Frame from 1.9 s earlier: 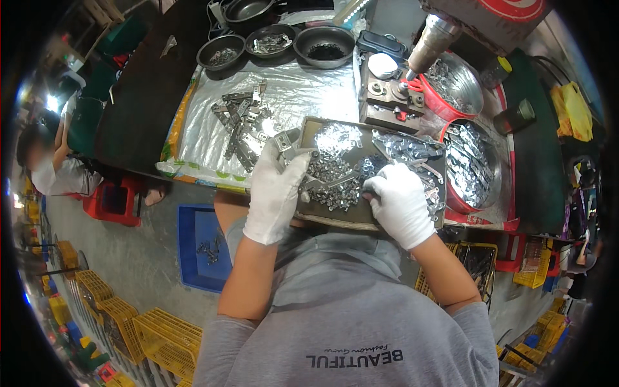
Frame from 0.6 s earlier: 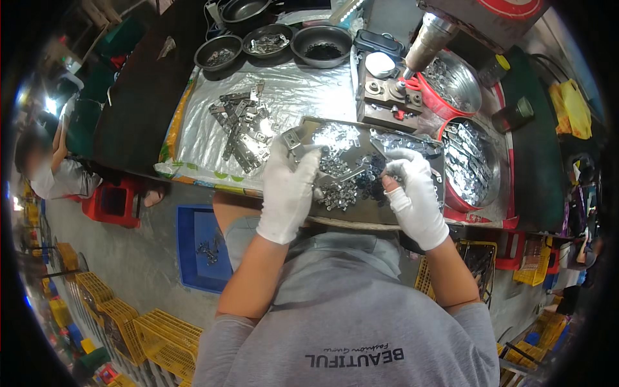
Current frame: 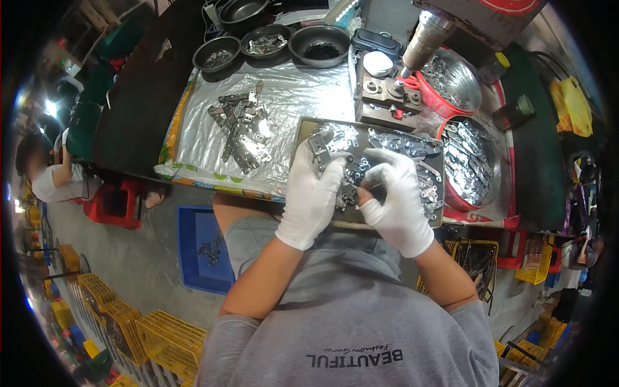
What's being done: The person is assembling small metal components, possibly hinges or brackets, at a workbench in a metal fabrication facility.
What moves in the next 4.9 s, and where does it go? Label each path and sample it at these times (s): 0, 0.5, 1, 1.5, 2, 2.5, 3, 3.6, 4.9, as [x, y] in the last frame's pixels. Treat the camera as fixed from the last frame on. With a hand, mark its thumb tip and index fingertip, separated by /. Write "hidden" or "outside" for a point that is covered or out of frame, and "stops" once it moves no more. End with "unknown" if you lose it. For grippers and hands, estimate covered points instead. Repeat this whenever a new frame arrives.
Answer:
steel hinge bracket assembly: [321, 152] [319, 153] [321, 147] [326, 145] [320, 142] [340, 137] [342, 140] [346, 142] [347, 106]
slim steel link arm: hidden hidden hidden hidden hidden [462, 141] [379, 156] [372, 160] [372, 135]
left hand: [342, 158]/[332, 134] [341, 158]/[332, 137] [342, 158]/[336, 135] [346, 154]/[336, 130] [341, 151]/[330, 127] [360, 150]/[354, 133] [363, 151]/[358, 132] [363, 155]/[360, 137] [369, 116]/[364, 100]
right hand: [364, 192]/[367, 183] [367, 199]/[364, 189] [364, 205]/[364, 189] [458, 166]/[456, 160] [462, 166]/[461, 164] [458, 149]/[458, 134] [385, 172]/[381, 154] [377, 174]/[375, 157] [436, 153]/[448, 144]

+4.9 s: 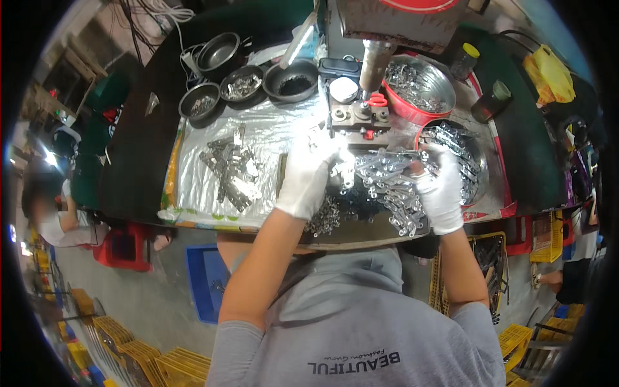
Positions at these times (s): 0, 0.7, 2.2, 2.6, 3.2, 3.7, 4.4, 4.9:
steel hinge bracket assembly: [318, 137] [355, 104] [353, 103] [351, 104] [266, 158] [263, 185] [268, 196] [276, 198]
slim steel link arm: [345, 161] [366, 125] [376, 97] [374, 97] [304, 157] hidden hidden [319, 208]
left hand: [338, 144]/[333, 129] [359, 104]/[359, 96] [347, 80]/[346, 90] [349, 82]/[344, 91] [283, 165]/[284, 148] [282, 191]/[281, 182] [289, 201]/[290, 192] [301, 208]/[307, 200]
right hand: [410, 165]/[423, 152] [462, 183]/[469, 187] [458, 185]/[466, 188] [462, 178]/[467, 180] [348, 202]/[345, 194] [334, 209]/[332, 206] [333, 216]/[333, 210] [331, 191]/[329, 193]

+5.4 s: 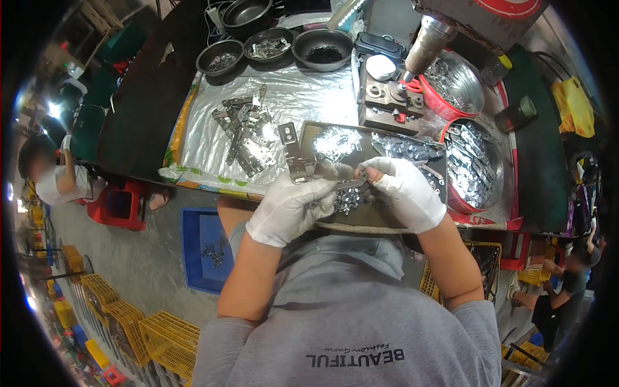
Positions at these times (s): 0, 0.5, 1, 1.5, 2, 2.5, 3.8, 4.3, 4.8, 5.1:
steel hinge bracket assembly: [301, 166] [301, 167] [287, 168] [280, 166] [292, 166] [310, 173] [295, 167] [283, 167] [292, 163] [297, 160]
short flat steel link: hidden hidden hidden hidden hidden hidden [381, 144] [362, 143] [361, 151] [362, 152]
left hand: [328, 180]/[333, 170] [333, 177]/[338, 168] [312, 176]/[312, 168] [306, 174]/[304, 164] [319, 176]/[318, 168] [336, 184]/[337, 176] [322, 177]/[322, 168] [307, 175]/[306, 169] [319, 171]/[319, 163] [326, 166]/[328, 163]
right hand: [363, 170]/[353, 180] [367, 175]/[356, 174] [376, 168]/[376, 162] [365, 179]/[365, 177] [387, 186]/[389, 179] [376, 180]/[374, 174] [387, 143]/[386, 137] [364, 146]/[364, 142] [372, 149]/[372, 144] [368, 158]/[366, 143]

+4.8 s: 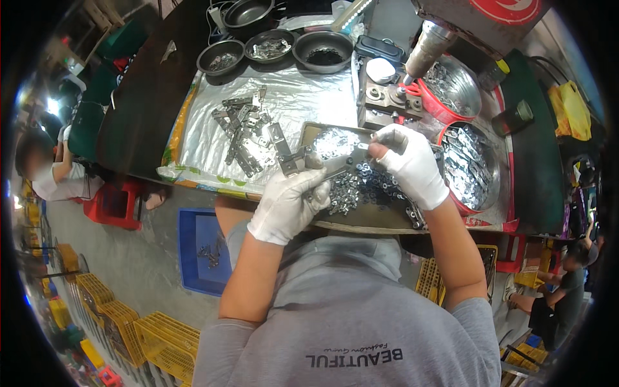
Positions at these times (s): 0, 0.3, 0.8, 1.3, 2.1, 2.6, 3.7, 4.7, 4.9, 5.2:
steel hinge bracket assembly: [293, 163] [298, 160] [315, 145] [329, 126] [363, 80] [363, 79] [291, 167] [299, 170] stops
short flat steel link: [361, 152] [362, 153] [378, 146] [381, 145] [392, 92] [390, 92] hidden hidden hidden hidden
left hand: [319, 171]/[319, 164] [327, 166]/[329, 163] [342, 159]/[341, 152] [358, 152]/[363, 147] [375, 71]/[379, 77] [362, 69]/[376, 79] [318, 176]/[310, 167] [330, 179]/[327, 170] [329, 176]/[320, 173] [330, 176]/[322, 173]
right hand: [371, 150]/[371, 145] [368, 159]/[366, 145] [383, 155]/[382, 139] [393, 143]/[391, 148] [402, 100]/[398, 105] [402, 95]/[400, 104] [362, 175]/[361, 175] [367, 166]/[360, 172] stops

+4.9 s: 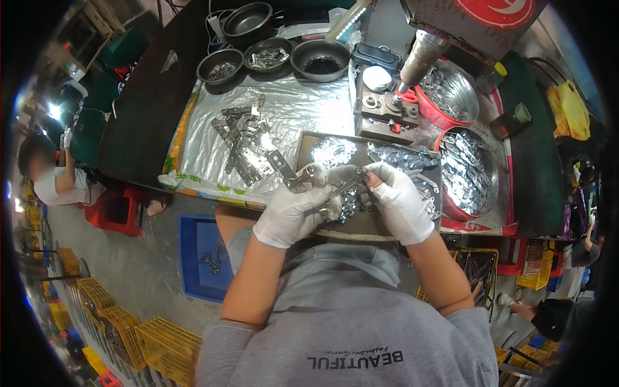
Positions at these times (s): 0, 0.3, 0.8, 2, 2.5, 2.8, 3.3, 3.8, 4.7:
steel hinge bracket assembly: [296, 179] [296, 181] [279, 182] [289, 183] [301, 188] [306, 190] [300, 187] [298, 182] [308, 177]
left hand: [325, 185]/[316, 182] [326, 185]/[318, 182] [312, 186]/[293, 187] [324, 189]/[302, 190] [337, 197]/[323, 191] [338, 201]/[323, 195] [337, 196]/[317, 192] [334, 191]/[314, 191] [346, 186]/[327, 184]
right hand: [365, 173]/[355, 178] [367, 174]/[357, 176] [367, 192]/[366, 189] [382, 188]/[380, 182] [377, 186]/[374, 180] [374, 188]/[373, 182] [412, 168]/[414, 159] [472, 163]/[474, 160] [455, 142]/[446, 143]

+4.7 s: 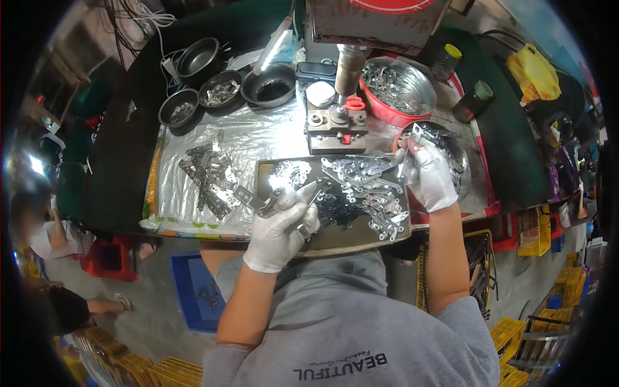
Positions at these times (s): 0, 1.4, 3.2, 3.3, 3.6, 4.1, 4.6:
steel hinge bracket assembly: [264, 205] [277, 201] [308, 151] [268, 174] [187, 293] hidden hidden
long flat steel hinge arm: [410, 145] [330, 177] [344, 137] [319, 165] [196, 311] hidden hidden
left hand: [301, 207]/[284, 208] [316, 201]/[320, 180] [311, 142]/[314, 136] [286, 179]/[291, 171] [200, 291]/[195, 285] [199, 204]/[192, 197] [199, 198]/[195, 192]
right hand: [409, 139]/[401, 142] [335, 183]/[334, 201] [347, 131]/[345, 153] [331, 163]/[335, 181] [336, 198]/[341, 200] [340, 192]/[340, 185] [304, 195]/[304, 192]

